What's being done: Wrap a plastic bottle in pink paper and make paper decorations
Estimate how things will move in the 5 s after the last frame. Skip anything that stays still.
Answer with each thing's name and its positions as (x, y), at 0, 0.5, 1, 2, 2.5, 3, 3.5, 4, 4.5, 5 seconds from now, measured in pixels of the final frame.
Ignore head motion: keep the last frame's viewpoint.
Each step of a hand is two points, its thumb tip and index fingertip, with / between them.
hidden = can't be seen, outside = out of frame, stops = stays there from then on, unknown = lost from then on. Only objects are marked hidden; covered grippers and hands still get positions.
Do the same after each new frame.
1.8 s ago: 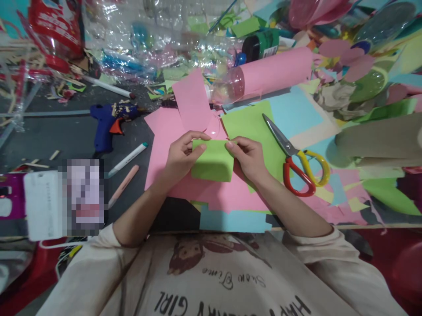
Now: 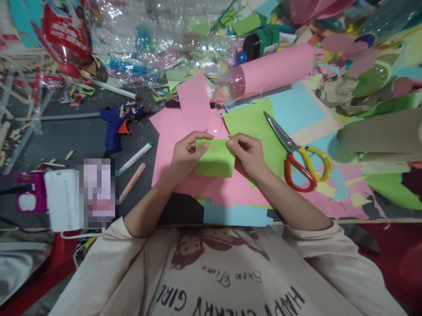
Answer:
small green paper sheet: (215, 158) (216, 164) (221, 156) (224, 132) (226, 130) (225, 128) (224, 129) (226, 129) (230, 129) (224, 118)
left hand: (209, 145)/(212, 141) (212, 150)/(217, 147) (218, 153)/(216, 131) (206, 137)/(193, 118) (208, 142)/(206, 142) (205, 141)/(206, 127) (207, 145)/(203, 117) (212, 149)/(204, 114) (218, 159)/(208, 117) (208, 144)/(190, 109)
right hand: (225, 141)/(227, 150) (221, 148)/(222, 153) (226, 139)/(231, 146) (245, 126)/(245, 137) (248, 125)/(246, 134) (247, 125)/(245, 133) (247, 125)/(245, 133) (247, 123)/(247, 131) (250, 124)/(252, 135) (239, 134)/(247, 143)

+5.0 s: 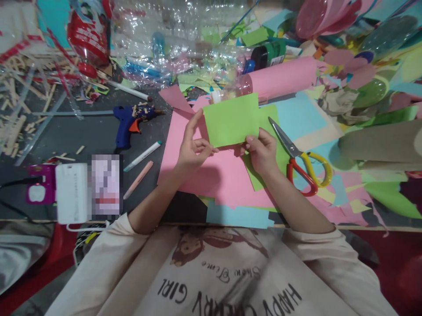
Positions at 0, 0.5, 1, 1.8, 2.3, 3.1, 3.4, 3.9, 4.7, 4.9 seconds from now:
small green paper sheet: (232, 121) (227, 140) (233, 132) (237, 132) (235, 129) (220, 147) (210, 139) (215, 141) (217, 144) (218, 145)
scissors with red and yellow handles: (298, 156) (298, 156) (298, 156) (298, 156) (298, 156) (298, 156) (298, 156) (294, 155) (278, 163) (271, 162)
left hand: (215, 145)/(200, 111) (213, 144)/(213, 119) (217, 147)/(211, 121) (215, 150)/(222, 144) (214, 148)/(222, 146) (212, 155)/(214, 142) (204, 150)/(205, 136) (207, 157)/(211, 139) (210, 159)/(213, 143) (211, 160)/(214, 143)
right hand: (246, 137)/(252, 146) (230, 156)/(229, 151) (242, 141)/(244, 133) (246, 133)/(247, 129) (264, 121)/(250, 125) (236, 160)/(237, 143) (302, 169)/(298, 159) (297, 168)/(294, 150) (281, 170)/(274, 165) (267, 174)/(268, 163)

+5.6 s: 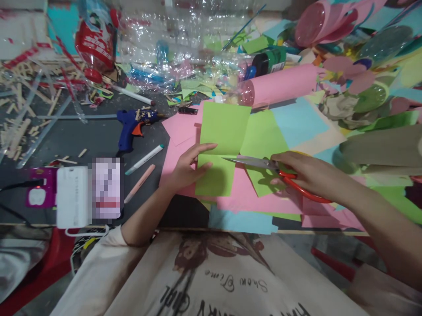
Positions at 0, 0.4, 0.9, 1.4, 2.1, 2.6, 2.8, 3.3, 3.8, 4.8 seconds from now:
scissors with red and yellow handles: (272, 166) (272, 165) (273, 165) (274, 166) (272, 167) (271, 167) (270, 167) (264, 166) (265, 168) (258, 168)
right hand: (269, 178)/(267, 168) (269, 179)/(269, 169) (270, 179)/(266, 167) (272, 177)/(269, 166) (269, 177)/(266, 170) (269, 179)/(265, 168) (268, 178)/(265, 169) (260, 180)/(259, 168) (263, 178)/(261, 169) (254, 179)/(257, 172)

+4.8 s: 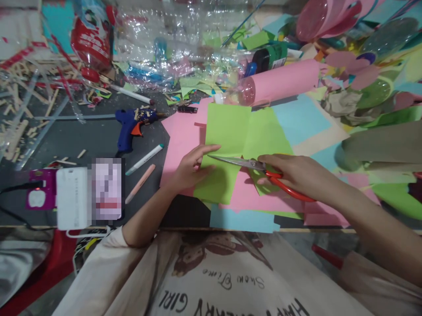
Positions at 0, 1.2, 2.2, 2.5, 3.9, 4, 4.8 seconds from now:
small green paper sheet: (224, 151) (223, 130) (219, 179) (215, 157) (219, 170) (219, 170) (217, 173)
scissors with red and yellow handles: (259, 167) (282, 168) (303, 163) stops
left hand: (215, 166)/(220, 148) (211, 158)/(216, 145) (221, 168)/(212, 162) (208, 153)/(203, 146) (221, 166)/(218, 153) (220, 163)/(218, 157) (216, 159)/(218, 158)
right hand: (255, 178)/(258, 171) (277, 175)/(277, 170) (225, 173)/(224, 171) (225, 157)/(233, 156) (221, 161)/(218, 157) (221, 163)/(218, 157) (224, 161)/(222, 158)

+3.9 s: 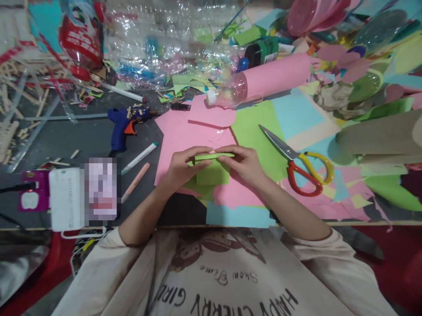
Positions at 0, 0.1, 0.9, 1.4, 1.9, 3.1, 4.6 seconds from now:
left hand: (214, 163)/(212, 150) (214, 160)/(212, 154) (209, 156)/(212, 155) (207, 155)/(211, 153) (208, 155)/(211, 154) (204, 152)/(204, 148) (209, 155)/(211, 154)
right hand: (214, 158)/(212, 153) (214, 159)/(212, 154) (217, 157)/(215, 155) (219, 156)/(217, 153) (218, 158)/(214, 153) (223, 151)/(221, 150) (215, 157)/(217, 155)

